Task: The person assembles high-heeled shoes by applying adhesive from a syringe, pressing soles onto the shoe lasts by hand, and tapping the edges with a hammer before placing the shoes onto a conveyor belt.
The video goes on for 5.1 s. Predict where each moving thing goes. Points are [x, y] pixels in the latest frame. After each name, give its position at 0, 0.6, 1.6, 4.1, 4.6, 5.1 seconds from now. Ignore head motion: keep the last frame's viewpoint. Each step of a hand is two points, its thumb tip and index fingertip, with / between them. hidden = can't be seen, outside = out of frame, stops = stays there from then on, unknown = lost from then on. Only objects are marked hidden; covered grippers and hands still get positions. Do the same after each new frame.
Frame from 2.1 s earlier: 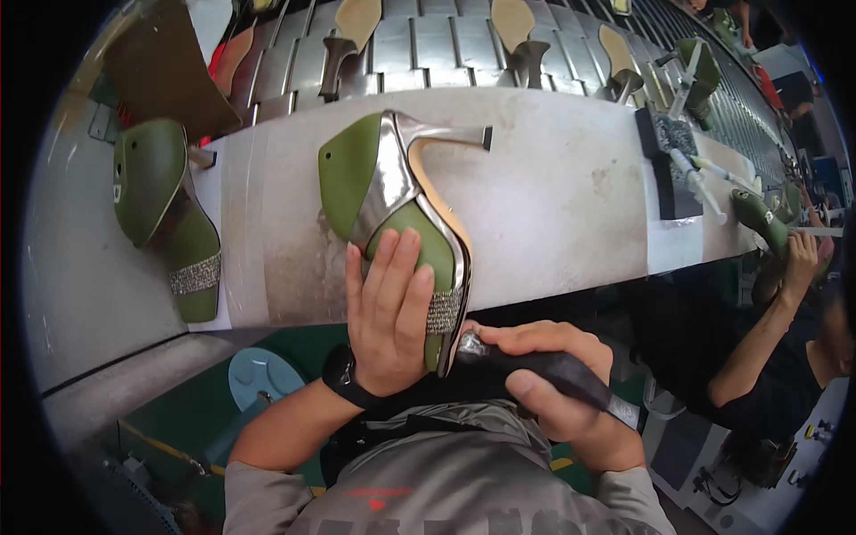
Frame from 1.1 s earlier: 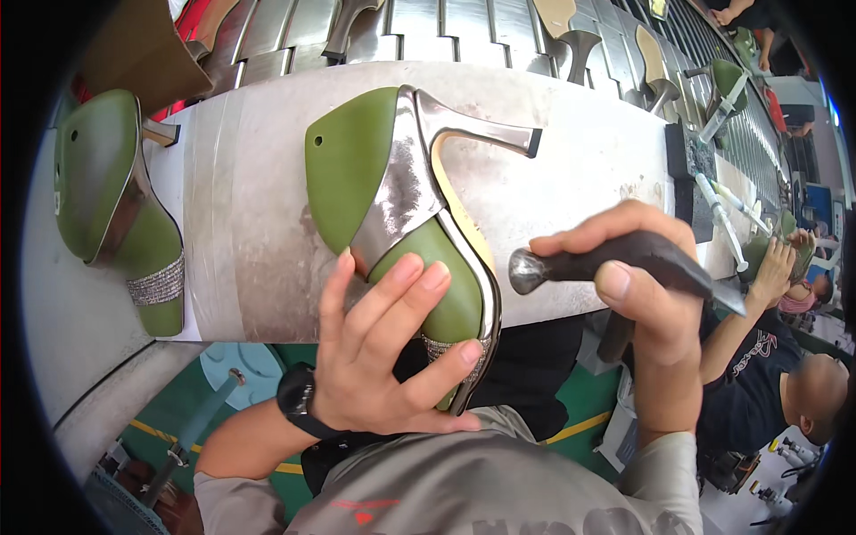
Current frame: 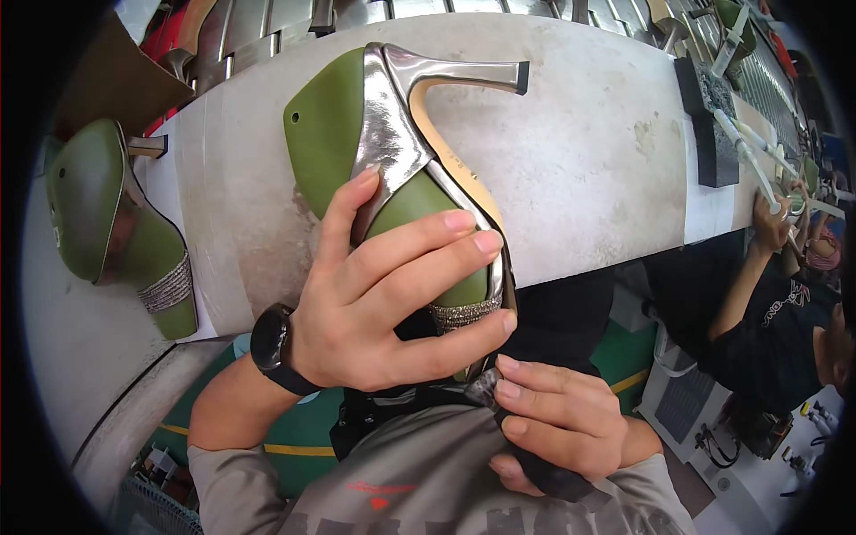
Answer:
dark cobbler's hammer: [538, 457] [541, 449] [648, 341] [712, 113] [561, 123] [575, 149]
left hand: [462, 316]/[498, 315] [467, 330]/[464, 212] [469, 340]/[476, 242] [413, 256]/[359, 52] [416, 257]/[359, 54] [400, 249]/[398, 78]
right hand: [488, 441]/[503, 416] [491, 417]/[510, 387] [567, 339]/[571, 275] [699, 27]/[638, 49] [568, 6]/[511, 42] [609, 57]/[557, 92]

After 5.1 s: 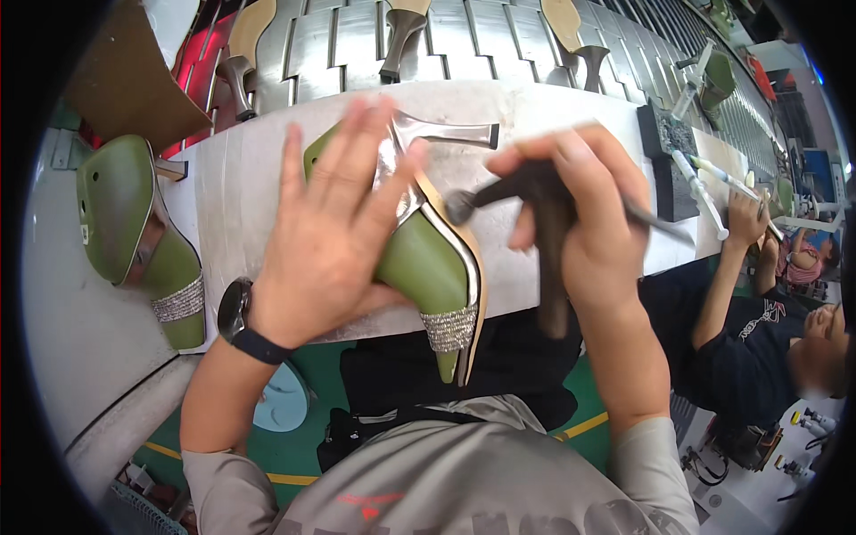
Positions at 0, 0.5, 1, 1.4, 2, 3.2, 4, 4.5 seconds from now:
green high-heeled shoe with silver straps: [412, 227] [424, 230] [424, 225] [429, 218] [504, 332] [540, 176] outside outside
dark cobbler's hammer: [548, 194] [583, 339] [590, 338] [570, 397] [621, 192] stops
tan sole with metallic high heel: [572, 37] [572, 37] [572, 37] [572, 37] [572, 37] [572, 37] [593, 39] outside
left hand: [407, 272]/[424, 138] [453, 250]/[477, 224] [456, 244]/[479, 222] [459, 247]/[492, 216] [337, 305]/[479, 155] [401, 296]/[395, 222] [361, 309]/[345, 295] [334, 309]/[328, 299]
right hand: [571, 131]/[535, 155] [638, 306]/[584, 295] [616, 317]/[577, 306] [578, 376]/[563, 363] [507, 379]/[568, 359] [578, 262]/[546, 173] [586, 63]/[589, 57] outside

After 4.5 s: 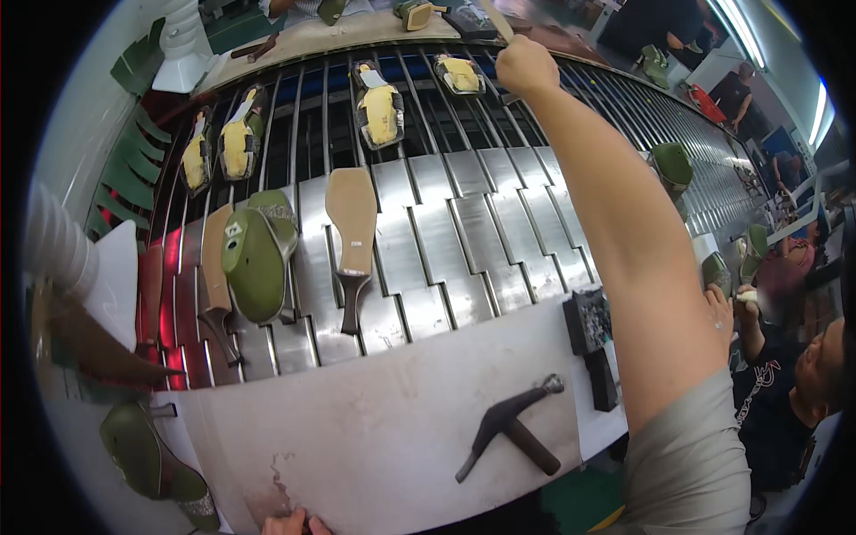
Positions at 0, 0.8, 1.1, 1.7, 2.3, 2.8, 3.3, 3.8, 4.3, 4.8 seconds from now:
green shoe last with silver-strapped upper: [459, 75] [462, 107] [327, 530] [261, 496] [297, 518] [292, 525] [266, 492] [304, 499] outside hidden
tan sole with metallic high heel: [506, 36] [511, 89] outside [408, 460] [390, 459] [387, 477] [399, 450] [464, 519] outside outside
left hand: [311, 516]/[305, 510] [300, 510]/[276, 493] outside [233, 503]/[237, 468] outside/[284, 503] outside/[280, 504] outside/[237, 460] outside/[261, 452] outside unknown
right hand: [495, 58]/[511, 57] [483, 127]/[525, 96] outside/[367, 506] [405, 454]/[380, 457] [417, 443]/[408, 405] [403, 494]/[427, 507] [430, 492]/[438, 479] [475, 528]/[458, 515] outside outside

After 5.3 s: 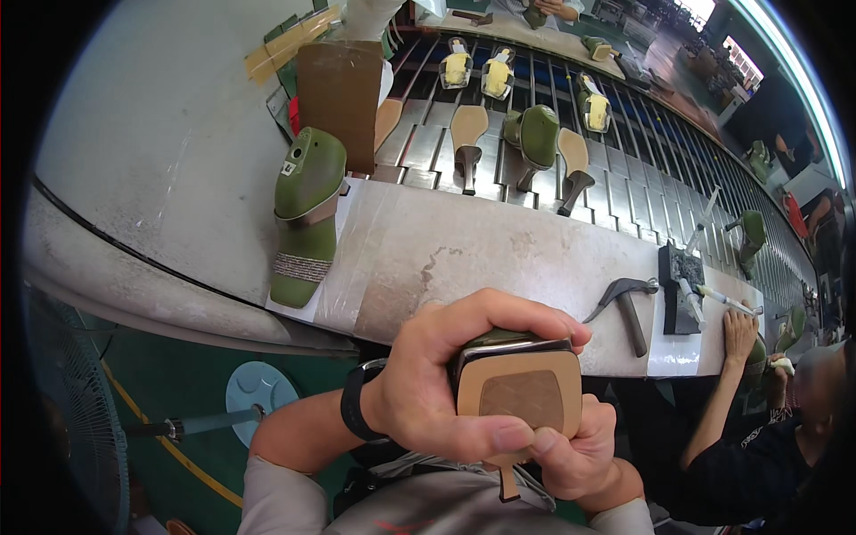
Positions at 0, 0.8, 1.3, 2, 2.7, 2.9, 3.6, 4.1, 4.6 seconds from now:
green shoe last with silver-strapped upper: [506, 345] [489, 346] [482, 351] [475, 265] [472, 296] [467, 293] [411, 327] [419, 321] [419, 290]
tan sole with metallic high heel: [519, 412] [506, 420] [493, 424] [502, 362] [553, 300] [547, 297] [388, 384] [376, 363] [379, 323]
left hand: [513, 443]/[554, 320] [385, 371]/[544, 332] [441, 337]/[520, 342] [460, 198]/[509, 236] [497, 212]/[522, 170] [499, 232]/[520, 168] [344, 277]/[386, 280] [380, 307]/[357, 272] [363, 213]/[359, 206]
right hand: [525, 426]/[503, 435] [510, 429]/[491, 439] [502, 439]/[482, 440] [518, 376]/[492, 384] [579, 274]/[526, 288] [572, 272]/[522, 288] [416, 410]/[433, 420] [403, 393]/[431, 416] [407, 365]/[420, 385]

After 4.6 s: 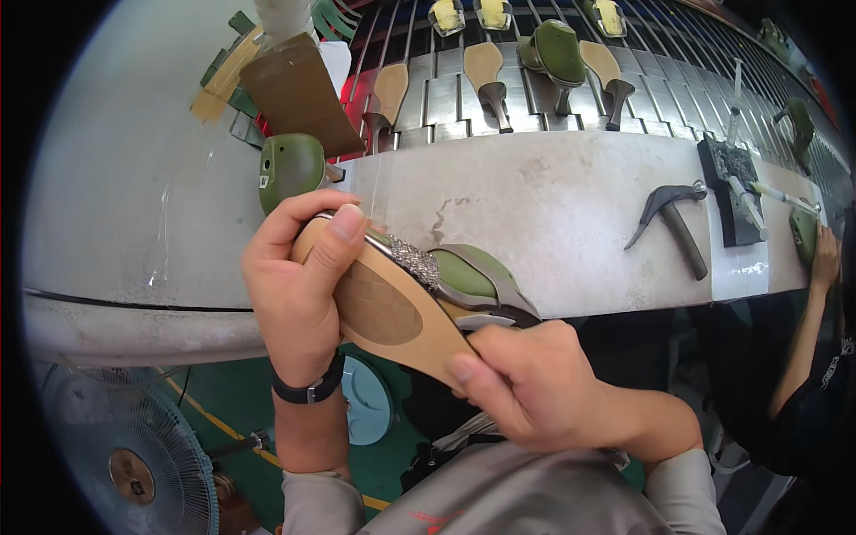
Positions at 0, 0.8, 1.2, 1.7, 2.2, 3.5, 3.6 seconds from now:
green shoe last with silver-strapped upper: [448, 274] [508, 254] [555, 279] [488, 296] [458, 284] [485, 256] [483, 256]
tan sole with metallic high heel: [408, 328] [474, 294] [562, 245] [517, 318] [480, 314] [515, 248] [512, 248]
left hand: [354, 209]/[352, 200] [457, 164]/[444, 136] [414, 228]/[479, 210] [460, 231]/[509, 234] [395, 238]/[489, 232] [483, 152]/[505, 157] [483, 152]/[506, 156]
right hand: [454, 360]/[475, 376] [507, 301]/[543, 213] [679, 242]/[654, 221] [523, 326]/[512, 281] [492, 315]/[486, 289] [504, 241]/[548, 243] [499, 248]/[549, 253]

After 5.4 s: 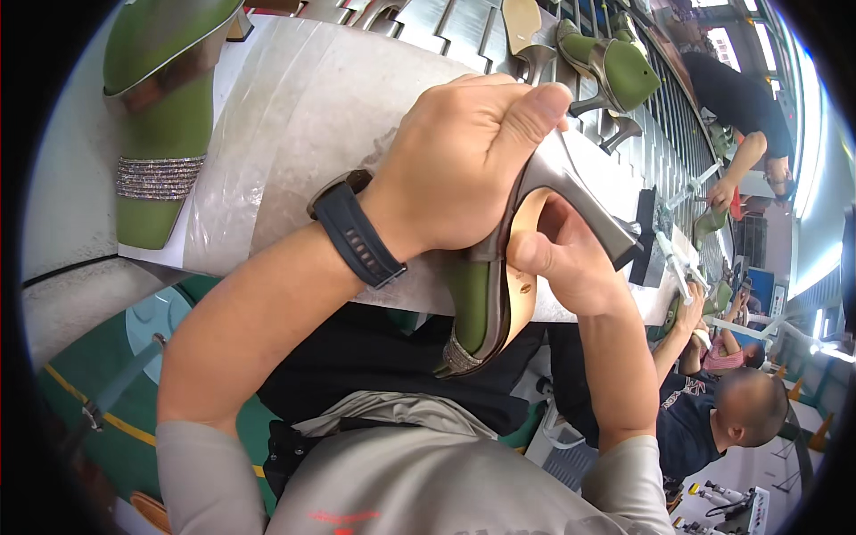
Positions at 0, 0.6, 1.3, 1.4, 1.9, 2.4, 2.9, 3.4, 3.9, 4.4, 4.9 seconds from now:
green shoe last with silver-strapped upper: [481, 254] [480, 250] [464, 213] [467, 213] [486, 221] [483, 204] [483, 200] [480, 194] [485, 197] [491, 196] [492, 366]
tan sole with metallic high heel: [524, 254] [522, 255] [482, 259] [482, 255] [490, 259] [483, 250] [485, 250] [480, 250] [488, 249] [498, 242] [527, 375]
left hand: [557, 94]/[547, 125] [552, 86]/[544, 123] [423, 321]/[394, 243] [429, 329]/[402, 248] [455, 264]/[445, 211] [461, 251]/[451, 183] [467, 264]/[448, 173] [459, 255]/[454, 182] [465, 250]/[461, 181] [465, 253]/[476, 142] [498, 379]/[471, 339]
right hand: [501, 232]/[490, 208] [504, 302]/[514, 189] [503, 250]/[541, 172] [502, 244]/[536, 175] [506, 254]/[545, 241] [503, 232]/[538, 225] [507, 230]/[536, 213] [501, 226]/[529, 208] [501, 239]/[539, 230] [534, 234]/[587, 198] [516, 417]/[483, 367]

